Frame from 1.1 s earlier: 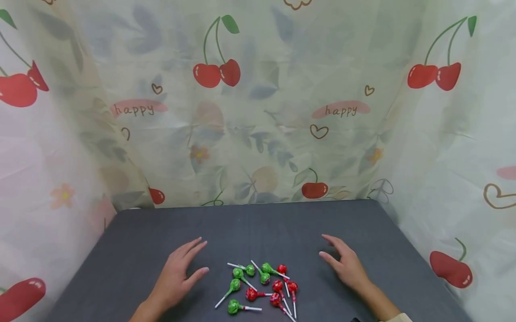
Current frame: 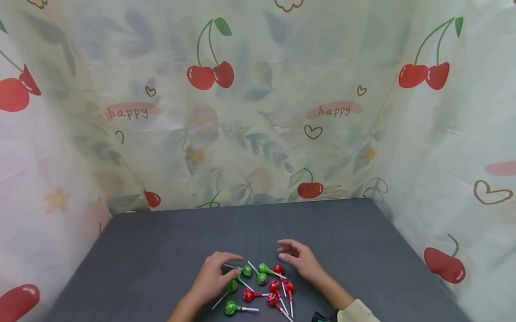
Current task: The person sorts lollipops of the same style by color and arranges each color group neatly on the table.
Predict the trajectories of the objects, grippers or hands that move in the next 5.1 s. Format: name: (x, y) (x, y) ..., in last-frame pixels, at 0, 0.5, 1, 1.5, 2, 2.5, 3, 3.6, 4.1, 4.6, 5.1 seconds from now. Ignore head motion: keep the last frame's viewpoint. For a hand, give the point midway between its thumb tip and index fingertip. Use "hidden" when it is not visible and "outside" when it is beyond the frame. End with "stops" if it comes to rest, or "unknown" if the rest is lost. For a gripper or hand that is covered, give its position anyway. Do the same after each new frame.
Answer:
green lollipop: (246, 271) (246, 271) (246, 271) (245, 265) (242, 251) (234, 239) (230, 231) stops
left hand: (243, 261) (250, 267) (252, 268) (250, 261) (246, 246) (238, 235) (233, 227) (229, 223) (232, 223) (230, 224) (229, 227)
right hand: (278, 245) (265, 254) (260, 262) stops

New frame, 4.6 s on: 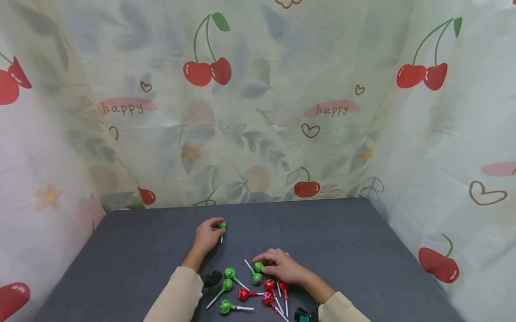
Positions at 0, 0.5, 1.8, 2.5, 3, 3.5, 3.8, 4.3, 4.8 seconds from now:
green lollipop: (259, 267) (259, 267) (259, 267) (258, 267) (258, 267) (259, 255) (259, 242) (256, 225) (246, 222)
right hand: (257, 262) (257, 262) (257, 262) (256, 264) (257, 264) (258, 253) (257, 239) (254, 222) (245, 219)

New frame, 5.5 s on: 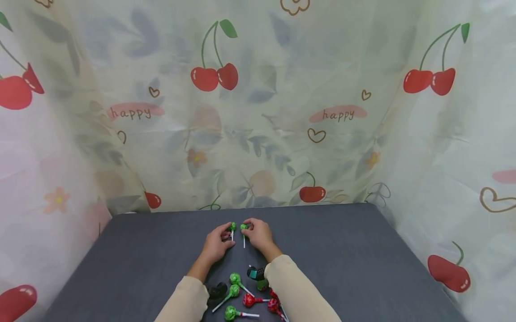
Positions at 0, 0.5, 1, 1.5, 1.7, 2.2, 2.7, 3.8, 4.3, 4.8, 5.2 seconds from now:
right hand: (244, 225) (244, 227) (242, 224) (241, 223) (241, 223) (242, 225) (243, 232) (257, 274) (261, 281) (260, 283) (261, 285)

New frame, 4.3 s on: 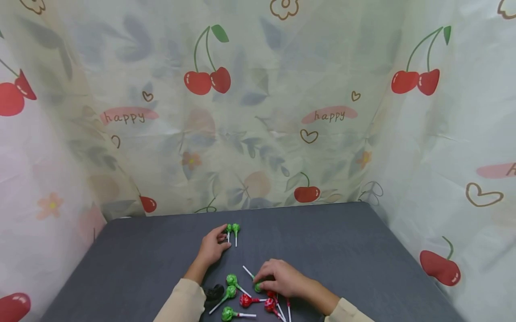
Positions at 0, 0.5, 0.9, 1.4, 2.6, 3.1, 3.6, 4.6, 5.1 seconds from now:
green lollipop: (258, 286) (259, 285) (260, 285) hidden (262, 245) (257, 231) (253, 222) (248, 226) (249, 229)
right hand: (256, 281) (256, 283) (257, 286) (255, 279) (257, 245) (253, 229) (250, 220) stops

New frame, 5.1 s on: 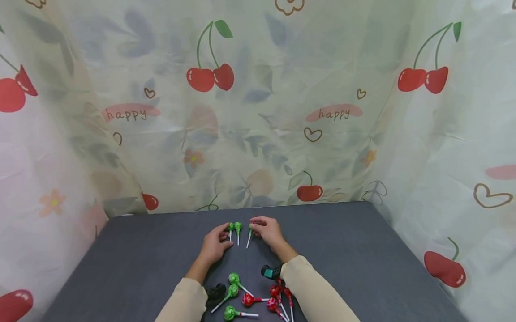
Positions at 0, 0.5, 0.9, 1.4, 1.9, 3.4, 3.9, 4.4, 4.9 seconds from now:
right hand: (251, 220) (250, 223) (246, 224) (246, 224) (245, 226) (246, 233) (239, 252) (234, 267) (234, 273)

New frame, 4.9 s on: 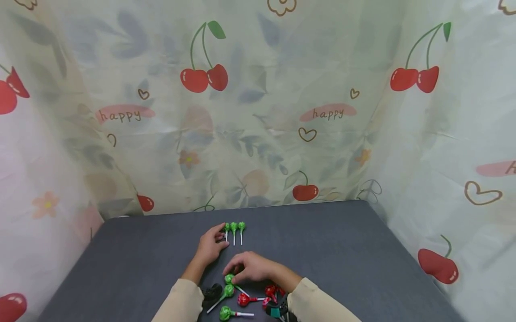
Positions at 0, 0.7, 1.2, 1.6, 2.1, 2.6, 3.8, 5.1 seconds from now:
green lollipop: (230, 280) (233, 281) (238, 271) (242, 258) (251, 238) (255, 229) (250, 227) (249, 226)
right hand: (230, 273) (232, 277) (237, 268) (241, 255) (249, 235) (253, 227) (249, 224) (249, 221)

